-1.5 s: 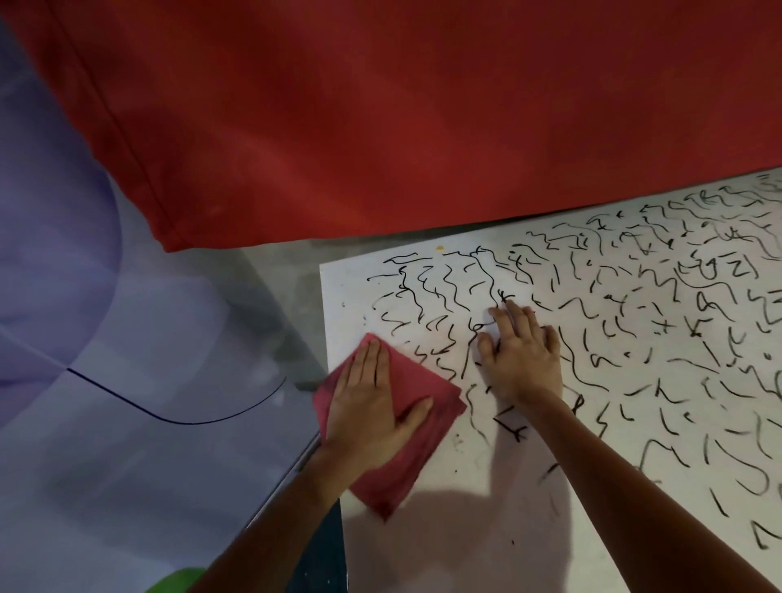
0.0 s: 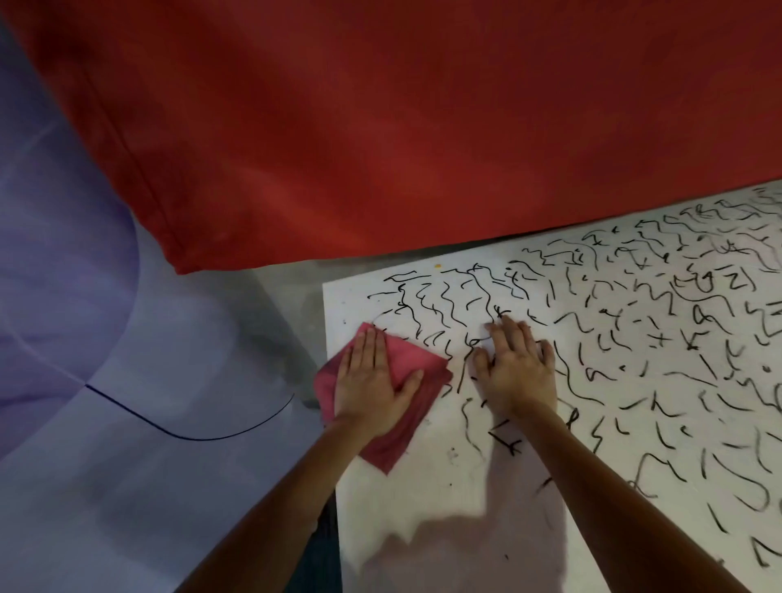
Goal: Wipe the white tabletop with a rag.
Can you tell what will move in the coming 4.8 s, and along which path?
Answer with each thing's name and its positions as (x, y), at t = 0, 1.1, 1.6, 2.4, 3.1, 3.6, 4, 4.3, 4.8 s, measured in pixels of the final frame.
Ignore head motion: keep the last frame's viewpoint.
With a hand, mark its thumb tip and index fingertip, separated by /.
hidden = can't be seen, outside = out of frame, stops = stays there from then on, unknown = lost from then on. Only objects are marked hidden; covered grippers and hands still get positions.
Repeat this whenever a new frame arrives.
pinkish-red rag: (382, 395) (362, 345) (373, 438) (363, 363) (371, 329) (384, 405) (401, 338) (409, 365) (405, 349)
left hand: (425, 369)/(376, 322) (400, 328)/(360, 288) (410, 413)/(369, 353) (395, 338)/(349, 303) (406, 311)/(367, 280) (351, 312)/(350, 293) (344, 293)/(337, 274) stops
right hand: (481, 351)/(487, 319) (480, 349)/(487, 319) (480, 350)/(488, 318) (481, 350)/(487, 320) (479, 349)/(487, 320) (386, 333)/(396, 329) (354, 326)/(360, 311) (367, 353)/(364, 337) (365, 337)/(360, 320)

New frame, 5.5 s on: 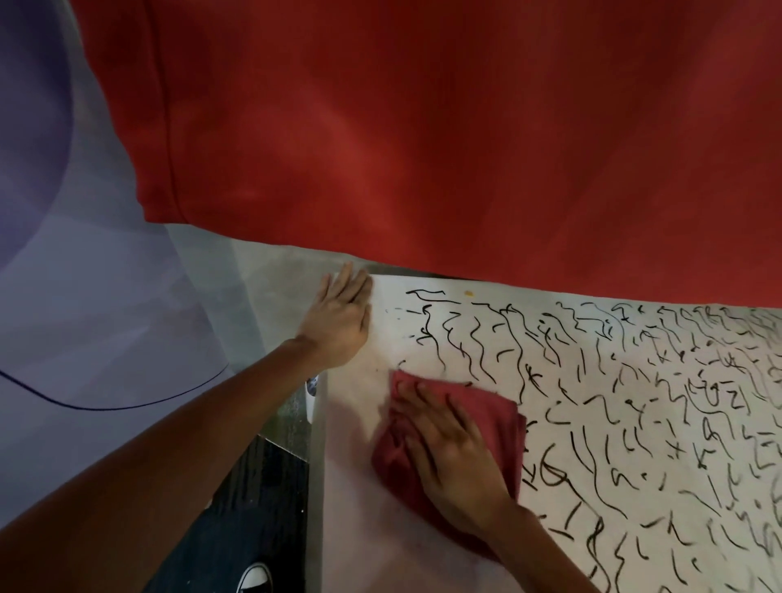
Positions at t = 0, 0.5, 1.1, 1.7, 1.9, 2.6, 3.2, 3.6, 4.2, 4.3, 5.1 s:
pinkish-red rag: (452, 459) (431, 490) (430, 518) (461, 537) (469, 430) (447, 501) (459, 418) (461, 454) (451, 403) (448, 417) (451, 400)
left hand: (370, 302)/(364, 271) (387, 310)/(379, 275) (378, 311)/(376, 276) (385, 316)/(371, 281) (387, 320)/(369, 282) (387, 324)/(372, 284) (393, 330)/(379, 291) (396, 348)/(393, 310) (390, 343)/(391, 318) (388, 342)/(389, 317) (382, 338)/(387, 319)
right hand: (406, 428)/(389, 397) (367, 483)/(368, 432) (381, 480)/(372, 449) (414, 498)/(407, 451) (430, 388)/(439, 351) (403, 470)/(397, 431) (419, 378)/(428, 348) (416, 426)/(408, 402) (417, 372)/(415, 357) (411, 388)/(408, 368) (415, 370)/(412, 355)

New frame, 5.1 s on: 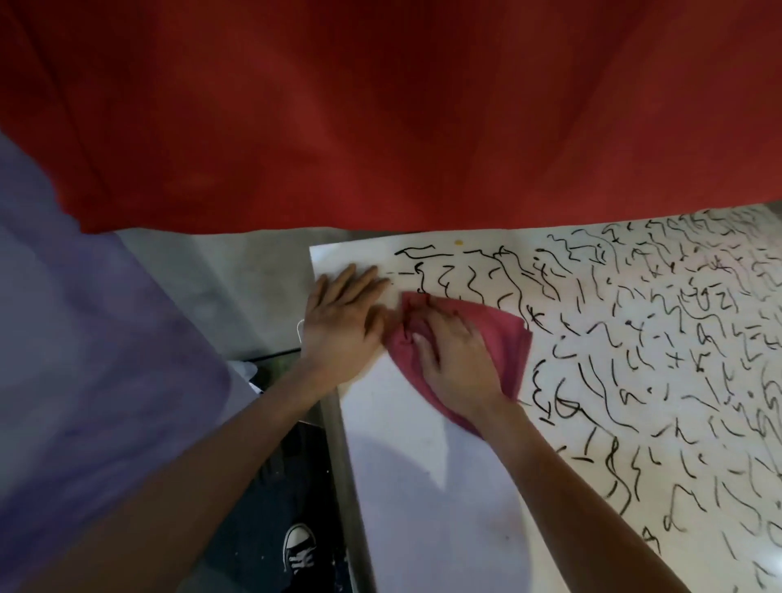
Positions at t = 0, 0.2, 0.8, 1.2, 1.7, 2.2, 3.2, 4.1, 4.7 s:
pinkish-red rag: (459, 356) (462, 400) (467, 401) (474, 416) (452, 363) (542, 296) (455, 336) (555, 491) outside
left hand: (379, 307)/(379, 285) (375, 308)/(374, 286) (380, 313)/(372, 268) (371, 319)/(364, 304) (374, 286)/(356, 246) (371, 295)/(354, 278) (369, 288)/(356, 252) (366, 297)/(352, 263) (414, 364)/(393, 318)
right hand: (419, 334)/(412, 318) (417, 375)/(410, 349) (417, 377)/(407, 345) (426, 382)/(416, 354) (409, 335)/(402, 308) (533, 260)/(535, 259) (410, 324)/(403, 298) (514, 444)/(502, 410) (642, 556)/(621, 510)

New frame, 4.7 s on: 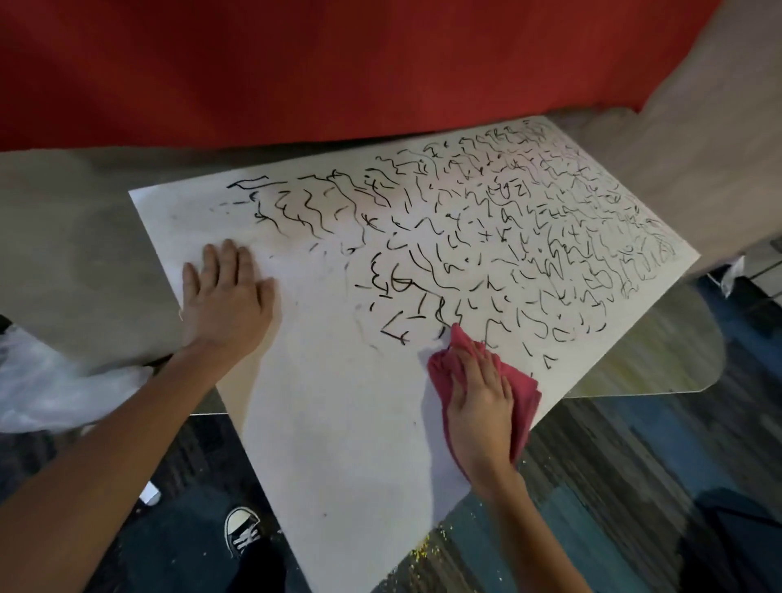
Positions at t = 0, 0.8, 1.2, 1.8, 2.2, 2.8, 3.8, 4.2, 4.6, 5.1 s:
pinkish-red rag: (484, 397) (506, 393) (318, 306) (288, 264) (268, 220) (287, 203) (275, 210) (288, 260) (304, 294) (305, 270)
left hand: (262, 277)/(235, 243) (265, 286)/(263, 266) (189, 206)/(176, 173) (192, 200)/(179, 177) (192, 200)/(181, 185) (193, 204)/(185, 197) (190, 200)/(182, 179) (191, 198)/(182, 176) (197, 212)/(178, 179) (203, 214)/(178, 183)
right hand: (458, 363)/(454, 347) (469, 353)/(471, 326) (262, 315)/(259, 264) (239, 264)/(239, 234) (216, 210)/(224, 201) (239, 193)/(240, 180) (221, 196)/(225, 177) (234, 254)/(235, 228) (248, 293)/(257, 266) (251, 263)/(262, 235)

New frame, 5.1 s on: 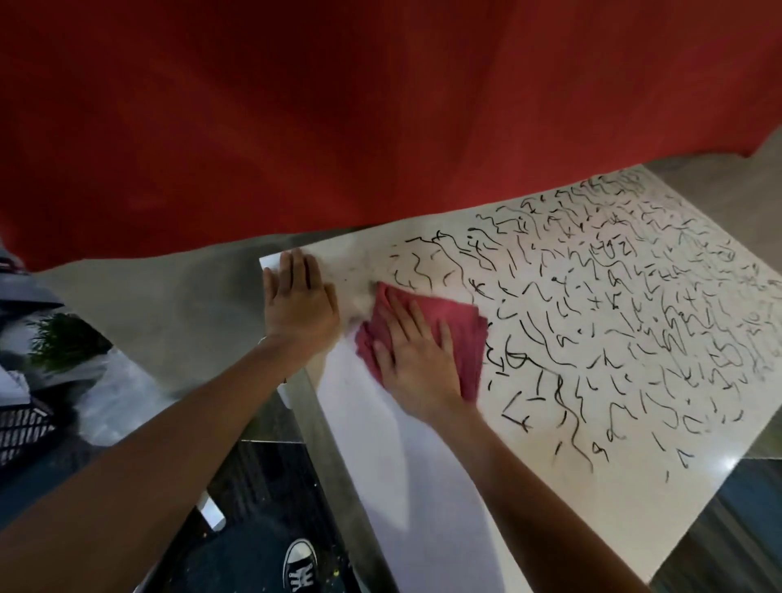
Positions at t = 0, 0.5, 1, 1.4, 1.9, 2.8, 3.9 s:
pinkish-red rag: (423, 345) (408, 295) (420, 293) (430, 350) (425, 399) (411, 299) (487, 377)
left hand: (324, 281)/(301, 250) (331, 278)/(300, 250) (330, 280)/(303, 248) (335, 283)/(307, 257) (332, 283)/(311, 253) (330, 287)/(315, 266) (332, 285)/(318, 261)
right hand: (375, 339)/(378, 304) (367, 280)/(372, 251) (382, 272)/(383, 248) (391, 325)/(392, 289) (381, 380)/(380, 344) (372, 282)/(374, 258) (444, 347)/(450, 313)

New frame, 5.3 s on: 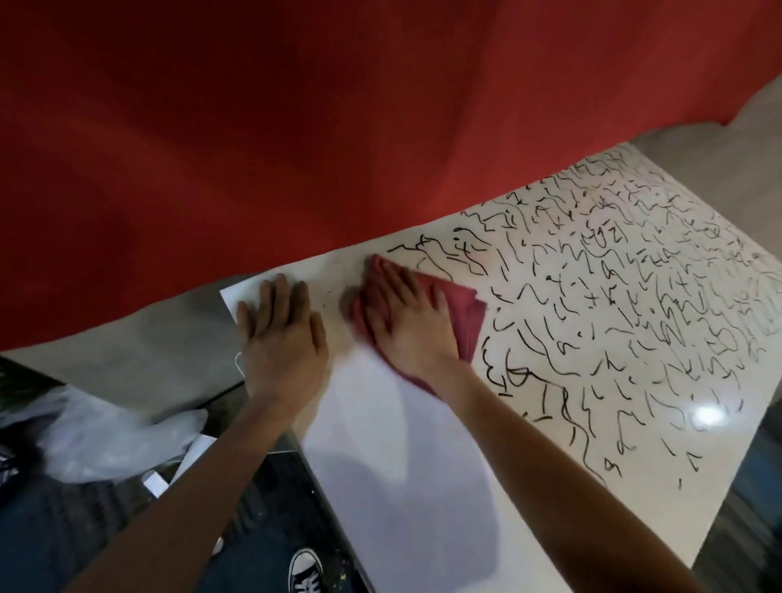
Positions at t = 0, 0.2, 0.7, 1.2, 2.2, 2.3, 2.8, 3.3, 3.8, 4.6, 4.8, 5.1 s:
pinkish-red rag: (418, 323) (426, 284) (452, 283) (454, 280) (448, 276) (441, 286) (391, 287) (393, 295) (394, 372) (456, 287) (444, 370) (446, 315)
right hand: (369, 303)/(367, 272) (387, 260)/(392, 229) (414, 256)/(420, 231) (419, 255)/(419, 226) (417, 251)/(418, 223) (403, 263)/(406, 235) (353, 255)/(360, 233) (354, 260)/(361, 237) (338, 348)/(334, 315) (423, 257)/(435, 230) (406, 333)/(416, 293) (412, 281)/(423, 250)

